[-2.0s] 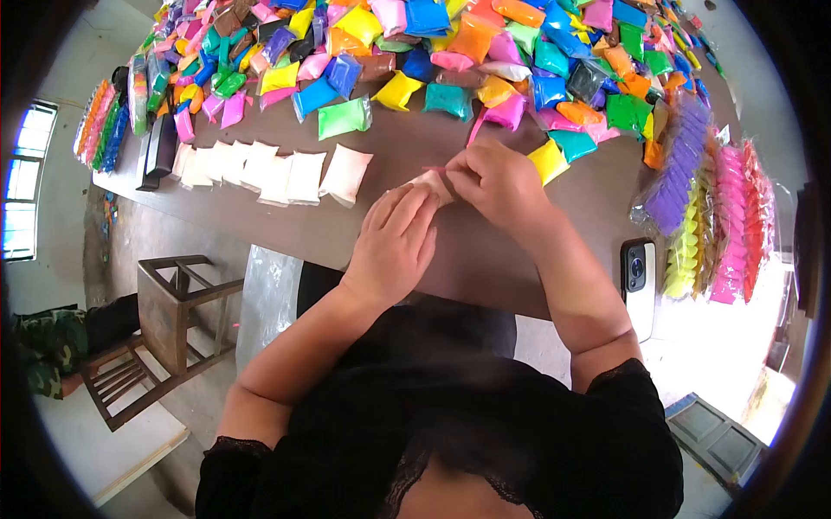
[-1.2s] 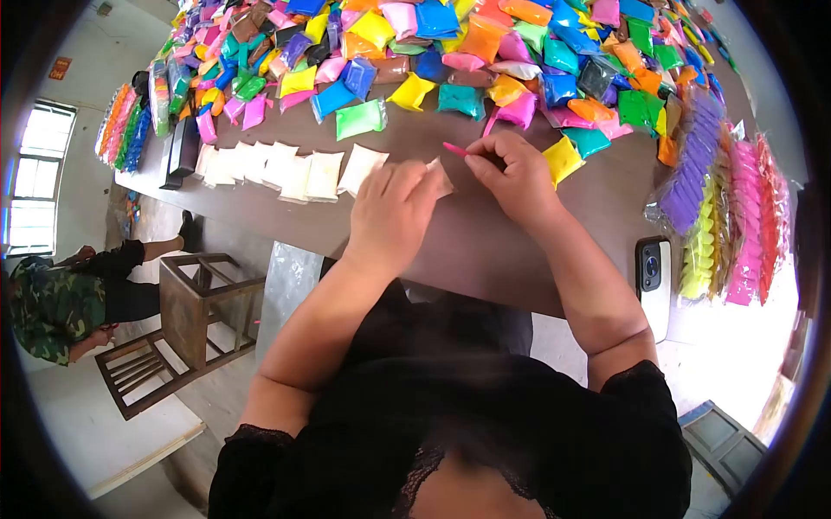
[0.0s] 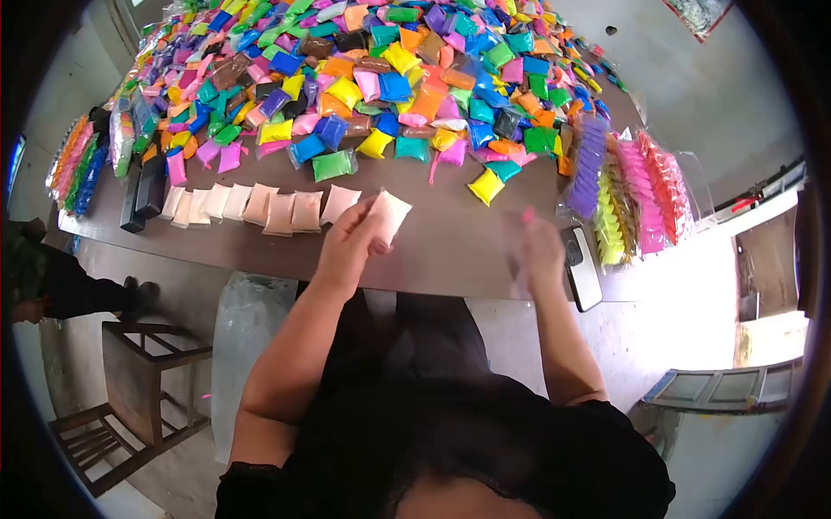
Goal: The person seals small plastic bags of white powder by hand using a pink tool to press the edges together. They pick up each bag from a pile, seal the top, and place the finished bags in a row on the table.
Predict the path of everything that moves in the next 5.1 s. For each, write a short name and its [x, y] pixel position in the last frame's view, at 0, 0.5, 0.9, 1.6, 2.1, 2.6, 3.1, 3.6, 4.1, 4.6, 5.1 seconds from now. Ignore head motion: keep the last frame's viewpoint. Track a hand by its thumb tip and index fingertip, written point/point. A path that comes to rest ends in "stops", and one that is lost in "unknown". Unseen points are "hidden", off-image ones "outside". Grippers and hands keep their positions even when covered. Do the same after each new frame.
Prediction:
pink plastic tool: [528, 217] [390, 229] [398, 232] [396, 215] [429, 183] [411, 196] [419, 181] [421, 181] [411, 185] [404, 189] [432, 154]
small bag of pale powder: [387, 215] [368, 251] [365, 245] [371, 233] [397, 186] [382, 197] [151, 180] [88, 183] [150, 287] [269, 189] [415, 239]
left hand: [378, 218]/[380, 202] [360, 266]/[346, 220] [356, 260]/[359, 226] [388, 251]/[367, 200] [399, 190]/[393, 166] [387, 179]/[389, 162] [164, 164]/[160, 163] [99, 167]/[97, 176] [143, 264]/[144, 271] [246, 156]/[284, 159] [414, 252]/[412, 218]
right hand: [528, 222]/[523, 227] [379, 248]/[381, 239] [381, 260]/[382, 254] [390, 238]/[381, 225] [415, 200]/[410, 189] [404, 212]/[398, 209] [409, 189]/[413, 201] [411, 189]/[411, 197] [406, 192]/[403, 201] [407, 193]/[397, 194] [430, 165]/[417, 168]

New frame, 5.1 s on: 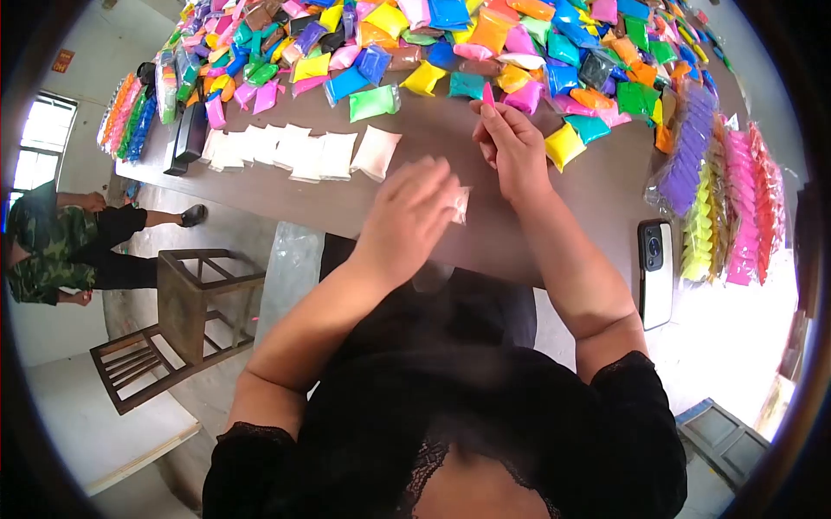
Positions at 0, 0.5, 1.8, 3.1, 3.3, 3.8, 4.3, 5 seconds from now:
pink plastic tool: [488, 96] [455, 127] [510, 138] [450, 154] [459, 130] [472, 127] [459, 141] [483, 112]
small bag of pale powder: [453, 204] [435, 157] [463, 150] [448, 165] [446, 162] [449, 155] [454, 146] [456, 150]
left hand: [452, 219]/[452, 176] [448, 198]/[447, 161] [457, 161]/[451, 107] [451, 199]/[447, 157] [451, 199]/[448, 159] [437, 186]/[444, 159] [446, 179]/[456, 153] [455, 165]/[453, 140]
right hand: [485, 110]/[469, 112] [468, 139]/[469, 133] [484, 156]/[481, 129] [469, 155]/[465, 146] [476, 137]/[475, 131] [490, 135]/[490, 125] [474, 147]/[475, 141] [494, 124]/[496, 113]

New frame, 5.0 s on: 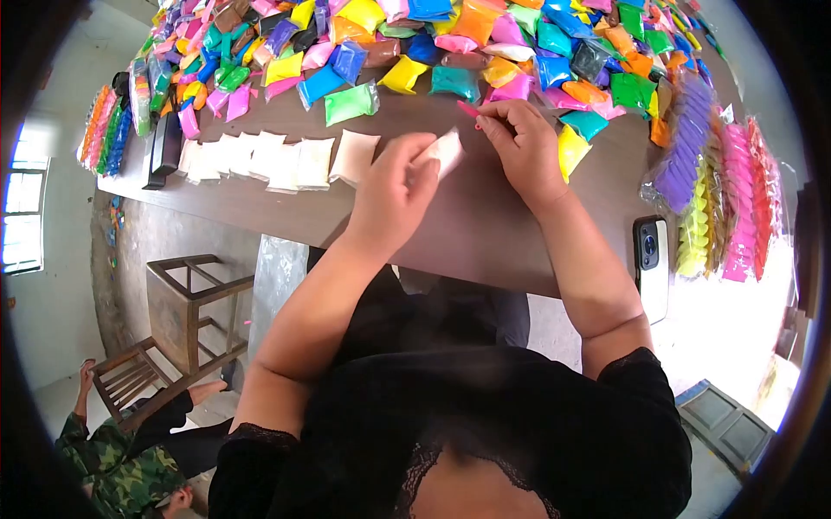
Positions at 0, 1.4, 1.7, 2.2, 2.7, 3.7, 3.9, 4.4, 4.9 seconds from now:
pink plastic tool: [469, 110] [474, 117] [505, 114] [465, 139] [464, 133] [414, 184] [325, 275] [329, 306] [322, 316]
small bag of pale powder: [440, 154] [448, 154] [440, 151] [435, 161] [424, 151] [309, 280] [320, 301] [320, 318] [331, 318]
left hand: [440, 171]/[437, 144] [444, 176]/[439, 143] [436, 154]/[444, 134] [429, 168]/[431, 157] [406, 146]/[411, 133] [324, 288]/[329, 274] [341, 312]/[349, 293] [343, 331]/[349, 307] [364, 330]/[364, 306]
right hand: [481, 123]/[483, 111] [473, 135]/[476, 118] [477, 128]/[466, 119] [453, 152]/[448, 148] [451, 152]/[450, 149] [418, 187]/[415, 174] [317, 303]/[318, 278] [318, 321]/[328, 310] [311, 336]/[318, 319]

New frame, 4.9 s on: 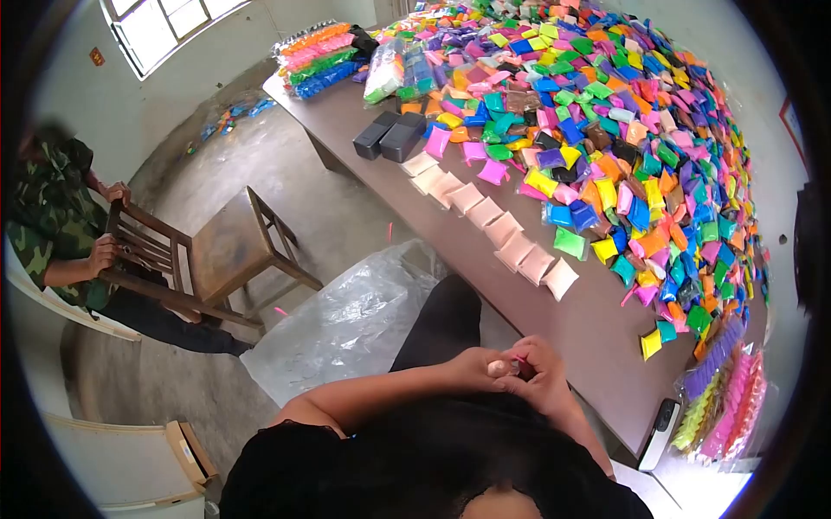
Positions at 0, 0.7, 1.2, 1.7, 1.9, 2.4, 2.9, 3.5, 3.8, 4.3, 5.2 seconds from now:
pink plastic tool: [519, 362] [518, 365] [519, 358] [527, 353] [534, 355] [534, 369] [532, 372] [531, 359] [553, 356] [614, 342] [583, 318]
small bag of pale powder: [501, 368] [500, 368] [496, 364] [497, 355] [510, 348] [516, 359] [511, 363] [514, 355] [533, 353] [576, 321] [571, 318]
left hand: [509, 389]/[511, 374] [502, 390]/[512, 369] [505, 367]/[507, 372] [490, 333]/[509, 337] [511, 340]/[519, 323] [521, 367]/[528, 344] [523, 372]/[532, 352] [511, 374]/[522, 337] [535, 370]/[549, 347] [565, 368]/[584, 318] [560, 355]/[581, 324]
right hand: [500, 372]/[508, 363] [499, 374]/[503, 367] [511, 364]/[518, 363] [514, 360]/[520, 355] [513, 362]/[518, 349] [517, 380]/[518, 364] [511, 378]/[511, 361] [511, 370]/[512, 354] [535, 361]/[538, 344] [611, 350]/[611, 349] [593, 323]/[593, 322]

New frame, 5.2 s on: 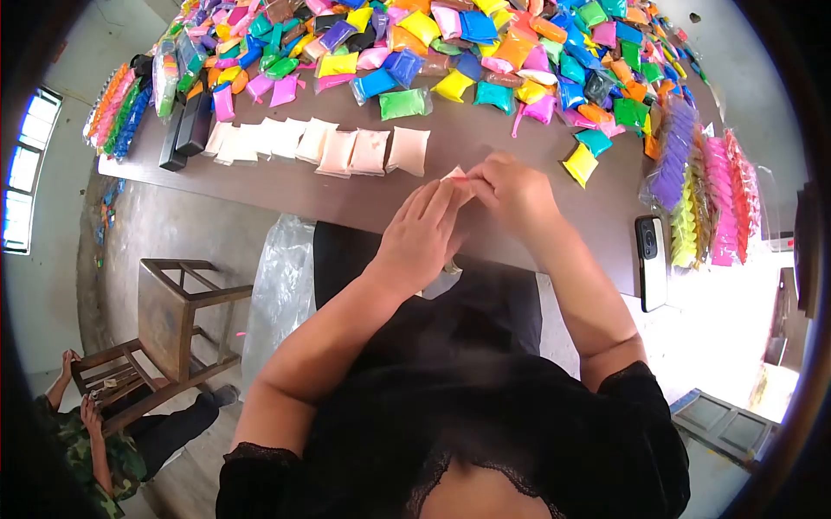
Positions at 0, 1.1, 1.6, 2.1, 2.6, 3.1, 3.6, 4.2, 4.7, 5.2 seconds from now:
pink plastic tool: [462, 179] [496, 142] [493, 142] [500, 139] [499, 139] [496, 142] [495, 140] stops
small bag of pale powder: [456, 184] [450, 159] [437, 150] stops
left hand: [460, 236]/[459, 189] [459, 221]/[456, 187] [463, 219]/[458, 188] [446, 188]/[451, 147] [434, 187]/[420, 130] [353, 129]/[326, 100] [353, 128]/[332, 95] [385, 152]/[375, 117] [468, 195]/[468, 144] [458, 187]/[450, 133]
right hand: [478, 179]/[479, 178] [503, 151]/[505, 144] [503, 152]/[504, 143] [507, 149]/[511, 144] [505, 149]/[508, 144] [505, 151]/[507, 146] [502, 149]/[505, 143] stops

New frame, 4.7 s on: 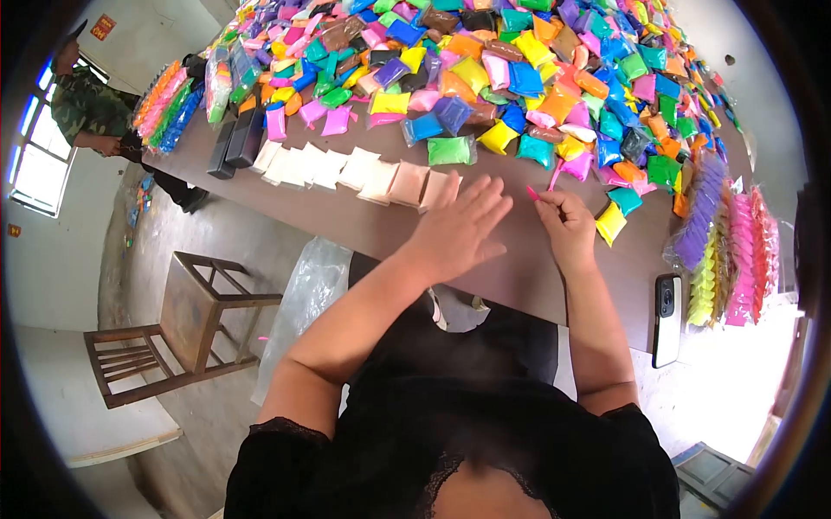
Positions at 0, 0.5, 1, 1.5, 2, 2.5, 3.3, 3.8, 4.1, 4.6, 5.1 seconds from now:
pink plastic tool: [532, 193] [529, 191] [498, 173] [500, 171] [518, 161] [515, 160] [551, 209] [542, 200] [539, 207] [538, 197] [551, 195]
small bag of pale powder: hidden hidden outside outside outside outside [532, 231] [529, 227] [533, 222] [532, 220] [529, 236]
left hand: [501, 247]/[506, 199] [493, 237]/[491, 185] [488, 231]/[480, 179] outside outside outside [527, 268]/[535, 229] [529, 269]/[538, 240] [521, 249]/[537, 237] [527, 258]/[539, 240] [530, 269]/[537, 240]
right hand: [538, 205]/[541, 198] [537, 202]/[538, 195] [511, 182]/[510, 174] [512, 182]/[512, 177] [526, 170]/[527, 164] [524, 166]/[521, 165] [560, 215]/[560, 206] [555, 206]/[554, 200] [553, 213]/[550, 206] [546, 203]/[547, 197] [563, 203]/[565, 198]

